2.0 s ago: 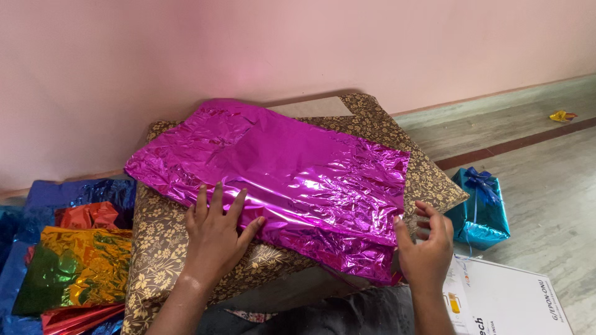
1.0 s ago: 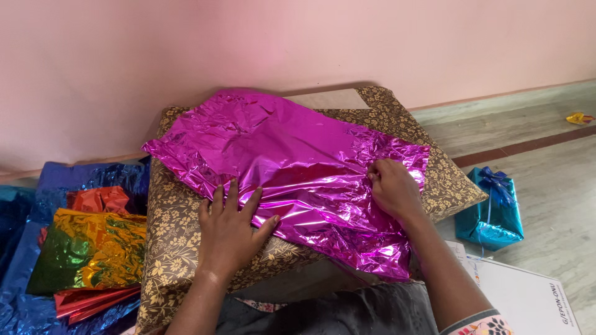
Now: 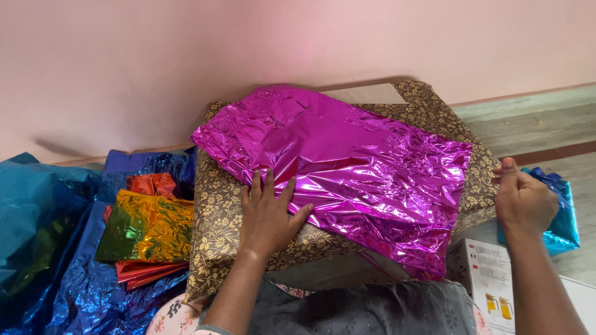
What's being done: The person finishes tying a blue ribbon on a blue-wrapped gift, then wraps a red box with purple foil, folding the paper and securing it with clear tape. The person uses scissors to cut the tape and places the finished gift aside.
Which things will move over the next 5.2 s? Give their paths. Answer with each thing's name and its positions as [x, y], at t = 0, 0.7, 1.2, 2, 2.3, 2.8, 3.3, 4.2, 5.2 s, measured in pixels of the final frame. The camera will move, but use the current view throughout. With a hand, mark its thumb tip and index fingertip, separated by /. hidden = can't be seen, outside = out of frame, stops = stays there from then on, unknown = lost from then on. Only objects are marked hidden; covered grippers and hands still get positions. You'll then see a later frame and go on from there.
purple foil wrapping sheet: [335, 172] [361, 165] [367, 166] [371, 199] [358, 179] [339, 166] [330, 173] [337, 183] [316, 173]
left hand: [311, 205]/[291, 177] [305, 197]/[286, 166] [314, 189]/[299, 170] [285, 173]/[284, 173] [229, 184]/[229, 176] [207, 213]/[188, 199] [218, 231]/[185, 212] [210, 205]/[184, 184] [259, 187]/[242, 157]
right hand: [500, 168]/[502, 177] [466, 167]/[509, 145] [458, 204]/[465, 202] [491, 206]/[490, 200] [555, 219]/[552, 217] [529, 223]/[529, 223] [516, 231]/[526, 230] [540, 203]/outside [416, 155]/[436, 135]

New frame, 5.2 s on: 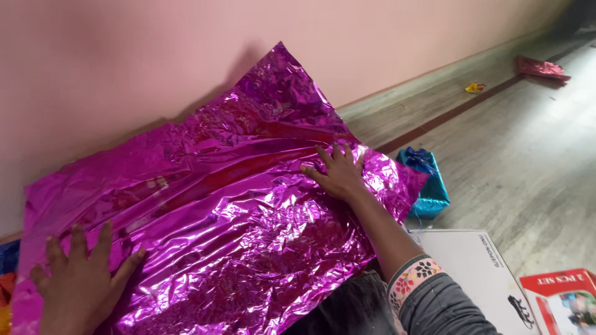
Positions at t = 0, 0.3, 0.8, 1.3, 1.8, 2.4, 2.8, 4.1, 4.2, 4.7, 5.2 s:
purple foil wrapping sheet: [205, 214] [210, 197] [248, 163] [252, 162] [245, 181] [235, 190] [211, 205] [219, 211] [219, 211] [229, 215] [235, 209]
red Matuki container box: hidden outside outside outside outside [567, 164] [400, 118] [224, 186] [222, 186] [222, 187] [231, 188]
left hand: [137, 251]/[108, 221] [219, 253]/[209, 218] [262, 261]/[256, 223] [260, 257]/[254, 219] [271, 256]/[264, 221] [283, 255]/[274, 219] [285, 258]/[272, 227] [195, 240]/[188, 223] [195, 239]/[189, 224] [194, 249]/[175, 229] [192, 257]/[175, 231]
right hand: [301, 169]/[317, 144] [341, 187]/[349, 164] [524, 291]/[547, 276] outside outside [563, 269]/outside [471, 206]/[460, 175] [283, 182]/[267, 180] [283, 191]/[263, 191] [266, 206]/[262, 202] [264, 213]/[267, 206]

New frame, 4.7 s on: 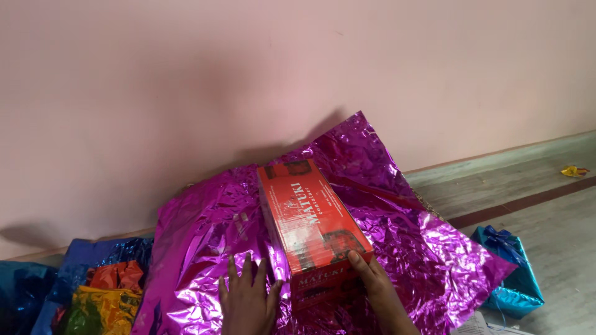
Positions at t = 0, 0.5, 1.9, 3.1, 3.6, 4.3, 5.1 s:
purple foil wrapping sheet: [312, 256] [320, 251] [308, 253] [364, 240] [362, 245] stops
red Matuki container box: [312, 228] [314, 231] [288, 233] [308, 224] [302, 228] [300, 218] [299, 208]
left hand: [278, 282]/[262, 258] [277, 289]/[264, 260] [159, 256]/[153, 240] [300, 227]/[293, 211] [280, 212]/[276, 208] [305, 217]/[284, 192] [304, 214]/[284, 188]
right hand: [356, 255]/[346, 249] [350, 261]/[348, 255] [310, 277]/[324, 243] [296, 280]/[315, 242] [294, 280]/[313, 241] [297, 272]/[322, 230] [290, 292]/[270, 273]

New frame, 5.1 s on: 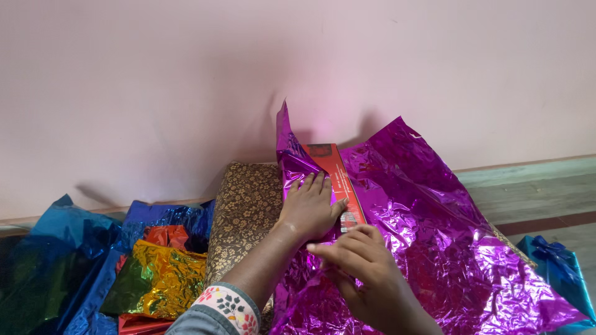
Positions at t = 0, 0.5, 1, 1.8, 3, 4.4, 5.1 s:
purple foil wrapping sheet: [400, 237] [397, 240] [399, 243] [396, 234] [371, 197] [385, 219] [394, 232]
left hand: [345, 201]/[325, 176] [347, 201]/[328, 175] [346, 200]/[328, 175] [349, 205]/[328, 182] [358, 207]/[332, 179] [339, 203]/[318, 176] [353, 203]/[326, 193]
right hand: [330, 271]/[312, 249] [345, 314]/[342, 307] [359, 252]/[365, 211] [323, 157]/[330, 150] [308, 129]/[329, 111] [362, 223]/[352, 211] [356, 223]/[349, 212]

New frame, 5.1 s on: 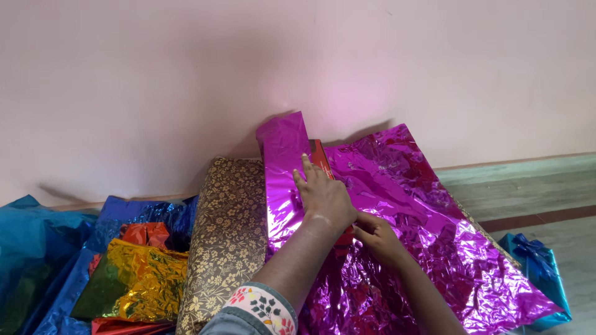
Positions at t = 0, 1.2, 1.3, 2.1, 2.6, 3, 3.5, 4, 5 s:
purple foil wrapping sheet: [391, 237] [327, 239] [321, 238] [296, 254] [293, 265] [298, 274] [292, 271] stops
red Matuki container box: [332, 188] [301, 183] [300, 180] [289, 192] [291, 198] [290, 201] stops
left hand: [350, 207]/[323, 197] [296, 195]/[285, 185] [292, 195]/[284, 177] [278, 197]/[281, 178] [282, 192]/[286, 171] [271, 195]/[286, 172] [270, 194]/[287, 168] [270, 193]/[286, 168] [276, 196]/[287, 171]
right hand: [353, 227]/[344, 215] [291, 298]/[303, 266] [285, 294]/[300, 261] [317, 299]/[321, 260] [325, 286]/[334, 263] [311, 321]/[330, 285] [473, 301]/[471, 289] [450, 289]/[460, 282] [471, 282]/[470, 279]

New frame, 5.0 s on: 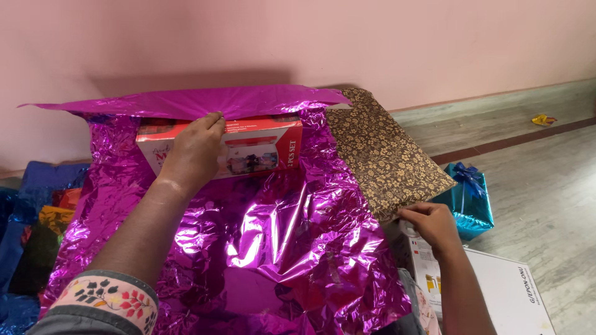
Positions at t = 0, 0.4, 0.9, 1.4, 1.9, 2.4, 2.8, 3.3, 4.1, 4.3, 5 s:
purple foil wrapping sheet: [233, 219] [225, 219] [240, 211] [222, 202] [223, 196] [223, 198] [221, 197] [228, 195] [239, 196] stops
red Matuki container box: [226, 149] [226, 148] [247, 151] [241, 155] [240, 155] [240, 156] [239, 155] [246, 152] [251, 154] stops
small clear tape roll with red core: [408, 226] [407, 214] [313, 167] [264, 115] [263, 125] [259, 127] [265, 131] [277, 128] stops
left hand: [212, 143]/[222, 116] [217, 143]/[219, 116] [244, 150]/[236, 137] [239, 151]/[240, 135] [230, 121]/[238, 87] [244, 117]/[242, 113] [244, 117]/[244, 112] [245, 153]/[239, 149] [248, 152]/[250, 151] [248, 151]/[250, 151] [243, 149]/[243, 138]
right hand: [403, 214]/[403, 212] [417, 204]/[410, 196] [320, 158]/[320, 136] [271, 106]/[274, 95] [261, 118]/[269, 104] [259, 118]/[261, 108] [258, 122]/[259, 119] [267, 117]/[271, 116] [263, 124]/[267, 120] [265, 125]/[271, 122] [272, 123]/[265, 131]

